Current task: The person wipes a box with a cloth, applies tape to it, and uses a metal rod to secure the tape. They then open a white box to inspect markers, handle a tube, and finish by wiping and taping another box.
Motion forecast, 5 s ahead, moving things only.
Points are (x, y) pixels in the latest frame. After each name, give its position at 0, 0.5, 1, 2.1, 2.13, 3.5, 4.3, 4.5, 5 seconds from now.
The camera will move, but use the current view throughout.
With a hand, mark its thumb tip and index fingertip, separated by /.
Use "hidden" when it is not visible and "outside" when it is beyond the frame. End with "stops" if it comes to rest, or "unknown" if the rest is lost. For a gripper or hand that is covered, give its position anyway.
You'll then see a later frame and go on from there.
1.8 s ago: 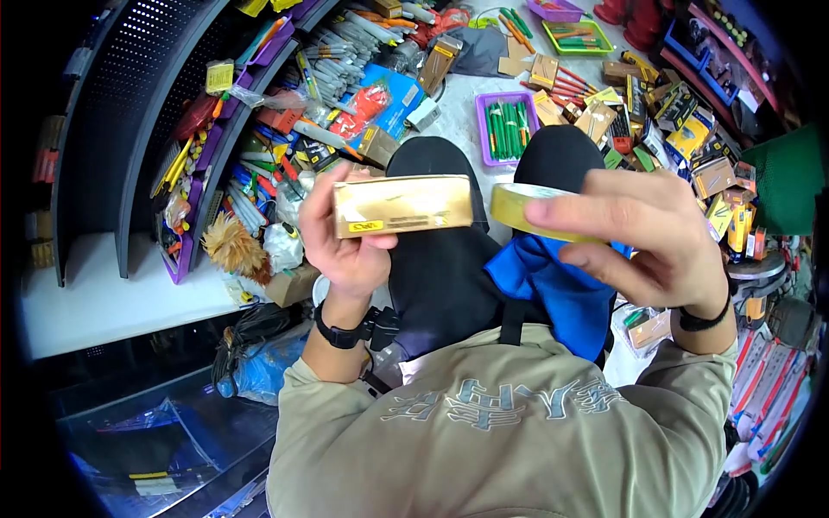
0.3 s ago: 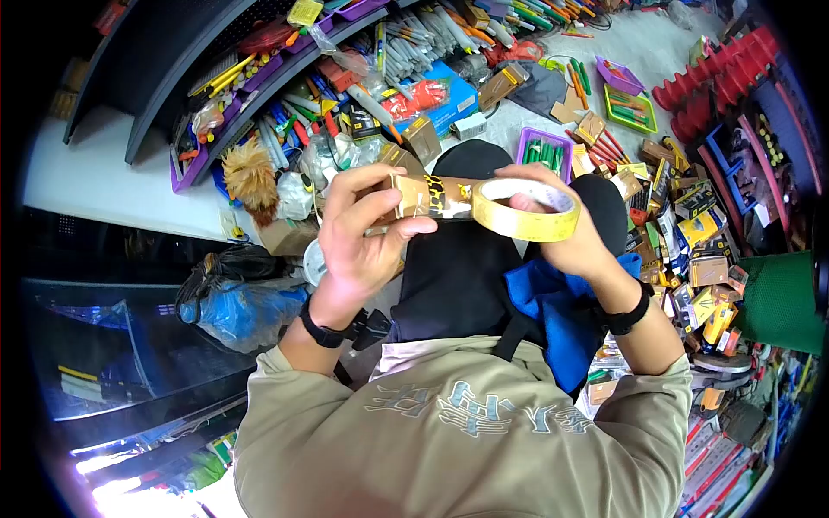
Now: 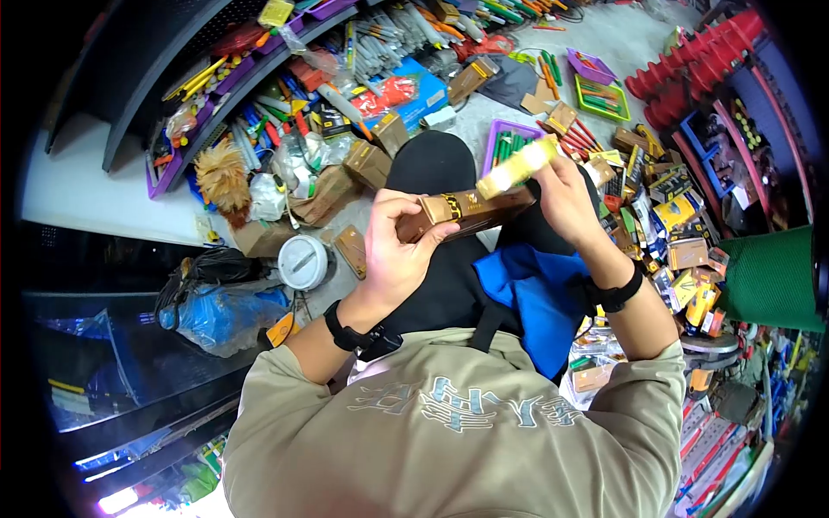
brown drill bit box: (466, 211) (480, 220) (469, 237) (486, 281) stops
yellowish tape roll: (517, 168) (512, 127) (517, 165) (512, 224) (514, 223) (507, 237) (500, 222) (500, 220) (494, 242)
thin metal rod: hidden hidden hidden hidden hidden (460, 292) (589, 268) (573, 295) (550, 313)
left hand: (445, 224)/(413, 204) (481, 231)/(440, 189) (468, 268)/(461, 223) (410, 330)/(421, 293) (381, 329)/(385, 296) (461, 296)/(465, 285) (500, 260)/(523, 179) (518, 219)/(512, 190) (481, 275)/(492, 225)
right hand: (531, 158)/(514, 160) (545, 103)/(550, 127) (523, 153)/(518, 162) (509, 217)/(497, 205) (508, 217)/(498, 206) (527, 217)/(514, 195) (550, 275)/(555, 271) (530, 285)/(547, 284) (505, 285)/(519, 284)

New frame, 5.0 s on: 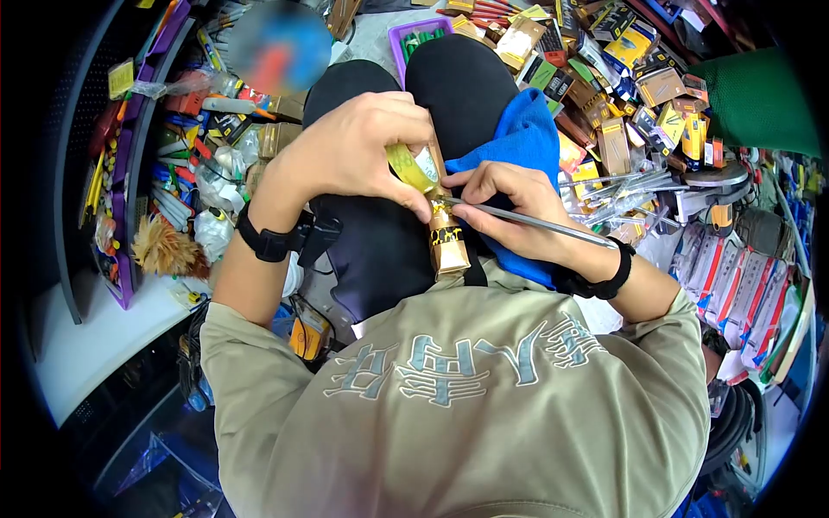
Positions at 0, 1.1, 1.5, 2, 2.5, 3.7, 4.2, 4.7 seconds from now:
brown drill bit box: (443, 214) (443, 214) (443, 214) (438, 194) (436, 189) (446, 252) stops
yellowish tape roll: (413, 168) (413, 157) (374, 112) (330, 135) (302, 163) (353, 301) (296, 369) (350, 396)
thin metal rod: (528, 221) (493, 258) (507, 226) (489, 217) (451, 204) (310, 298) (274, 371) (324, 418)
left hand: (419, 214)/(399, 150) (431, 172)/(411, 145) (402, 136)/(368, 111) (374, 161)/(296, 151) (268, 185)/(251, 195) (283, 397)/(260, 389) (309, 470)/(311, 465) (363, 430)/(370, 428)
right hand: (456, 211)/(473, 202) (451, 212)/(467, 203) (474, 166)/(487, 169) (444, 211)/(459, 187) (425, 196)/(442, 186) (289, 325)/(282, 290) (283, 385)/(268, 372) (325, 422)/(324, 412)

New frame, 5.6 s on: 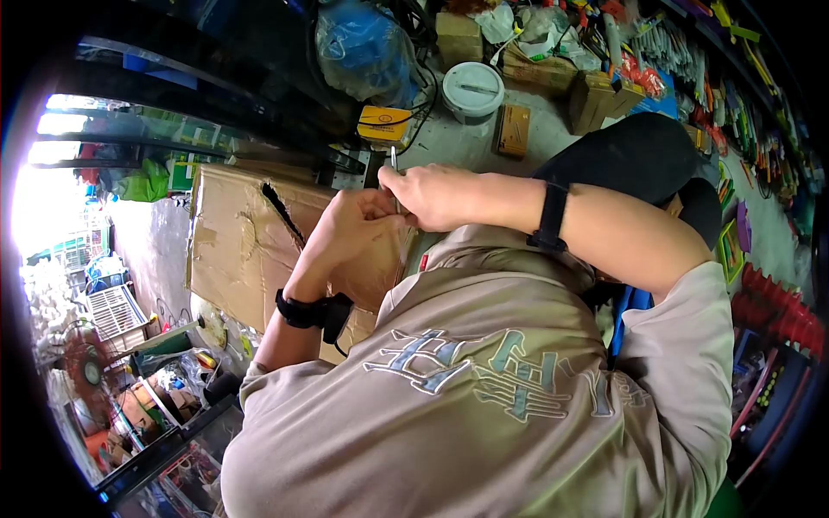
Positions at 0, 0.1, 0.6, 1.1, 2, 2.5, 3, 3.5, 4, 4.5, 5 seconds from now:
brown drill bit box: (625, 271) (625, 271) (625, 271) (625, 271) (677, 257) (748, 297) (728, 239) (745, 266) (751, 284) (752, 227) (704, 144)
thin metal rod: (394, 181) (395, 218) (372, 216) (368, 238) hidden hidden hidden hidden hidden hidden hidden
left hand: (397, 219)/(394, 212) (393, 226)/(389, 218) (384, 228)/(382, 227) (380, 239)/(351, 246) (671, 295)/(735, 240) (753, 308)/(784, 304) (739, 187)/(729, 182) (732, 216)/(737, 242) (755, 282)/(807, 266) (763, 214)/(782, 219) (710, 146)/(718, 138)
right hand: (407, 215)/(398, 183) (402, 222)/(394, 196) (421, 202)/(391, 162) (648, 195)/(633, 153) (705, 281)/(723, 249) (753, 315)/(775, 310) (757, 303)/(756, 275) (759, 250)/(811, 287) (750, 315)/(794, 257) (761, 265)/(786, 250) (724, 291)/(719, 290)

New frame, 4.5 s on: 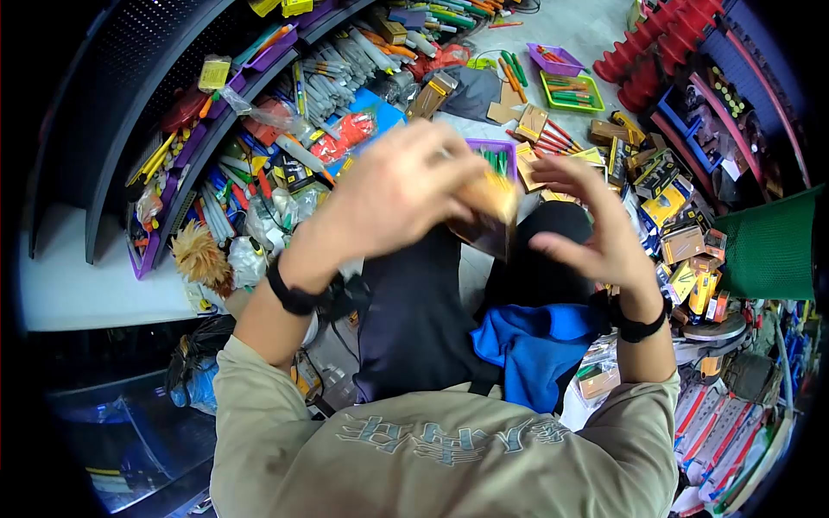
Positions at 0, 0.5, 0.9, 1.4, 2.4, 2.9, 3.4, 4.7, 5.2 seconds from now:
brown drill bit box: (483, 207) (417, 122) (411, 159) (411, 159) (404, 146) stops
blue cloth: (538, 350) (538, 350) (538, 350) (538, 350) (538, 350) (538, 350) (538, 350) (485, 286) (439, 267)
left hand: (457, 208)/(481, 160) (417, 128)/(412, 108) (409, 165)/(408, 149) (407, 164)/(406, 148) (406, 149)/(395, 131) (401, 146)/(390, 131) (399, 145)/(380, 132) (545, 310)/(549, 259) (431, 258)/(454, 235)
right hand: (534, 239)/(544, 156) (568, 236)/(565, 236) (574, 222)/(571, 230) (566, 212)/(561, 222) stops

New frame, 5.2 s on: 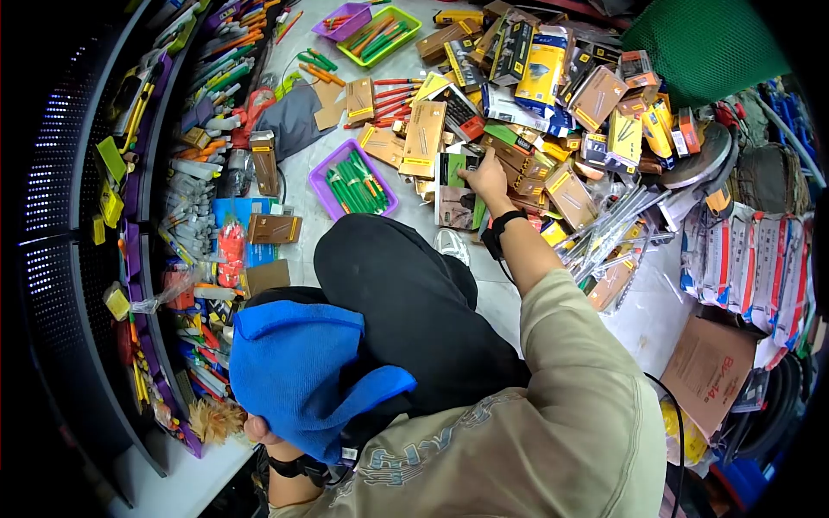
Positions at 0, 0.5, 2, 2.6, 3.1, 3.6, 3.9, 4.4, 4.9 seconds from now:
blue cloth: (304, 369) (304, 351) (355, 387) (328, 389) (363, 397) (350, 379) (341, 410) (336, 442) (348, 413)
green and white LEEBIT box: (459, 189) (459, 189) (354, 333) (354, 342) (373, 388) (375, 372) (371, 369) (339, 381) (358, 346)
gray tube with yellow label: hidden hidden hidden hidden hidden hidden (460, 219) (466, 196) (464, 212)
left hand: (252, 413)/(279, 356) (243, 387)/(276, 331) (307, 364)/(326, 351) (298, 358)/(303, 340) (347, 404)/(330, 370) (324, 340)/(342, 328) (302, 358)/(312, 339) (287, 386)/(299, 371) (296, 354)/(309, 341)
right hand: (460, 171)/(489, 148) (462, 174)/(464, 144) (391, 316)/(370, 252) (476, 389)/(460, 380) (391, 314)/(386, 313) (406, 403)/(392, 336) (462, 235)/(473, 224) (455, 204)/(467, 215) (461, 234)/(467, 236)

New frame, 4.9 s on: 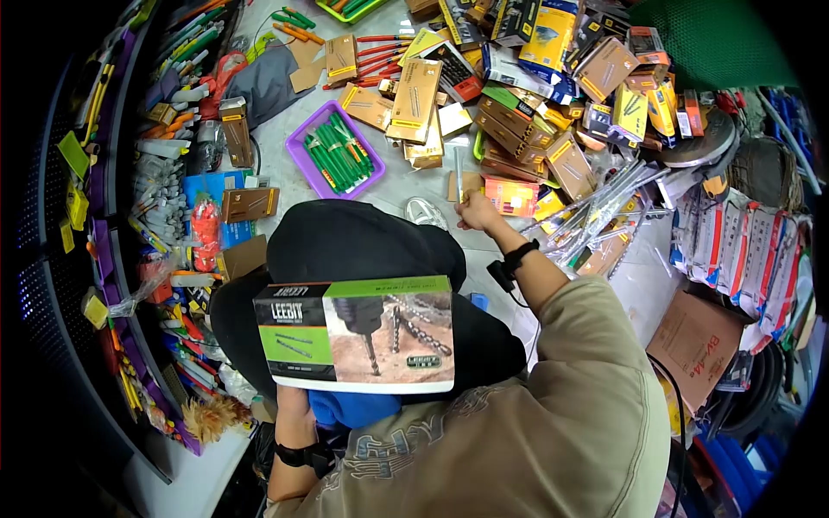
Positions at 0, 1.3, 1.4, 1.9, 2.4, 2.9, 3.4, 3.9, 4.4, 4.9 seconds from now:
blue cloth: (350, 407) (380, 391) stops
green and white LEEBIT box: (355, 335) (315, 446) (315, 446) (315, 446) (324, 435) (329, 398) (327, 418) (340, 408) stops
gray tube with yellow label: (459, 179) (301, 455) (301, 447) (298, 398) (321, 378) (359, 402) (424, 421) (462, 402) (463, 388) (462, 385)
left hand: (289, 351)/(301, 334) (299, 469)/(297, 446) (318, 471)/(320, 451) (353, 445)/(333, 424) (274, 417)/(256, 399) (223, 365)/(228, 370) (340, 401)/(324, 394) (351, 394)/(333, 382) (351, 387)/(338, 380) (357, 392)/(356, 385)
right hand: (456, 203)/(461, 205) (307, 472)/(271, 439) (290, 459)/(258, 413) (315, 433)/(305, 411) (368, 413)/(347, 390) (390, 407)/(368, 400) (405, 393)/(412, 388) (416, 379)/(427, 372) (411, 375)/(424, 365) (411, 375)/(427, 364)

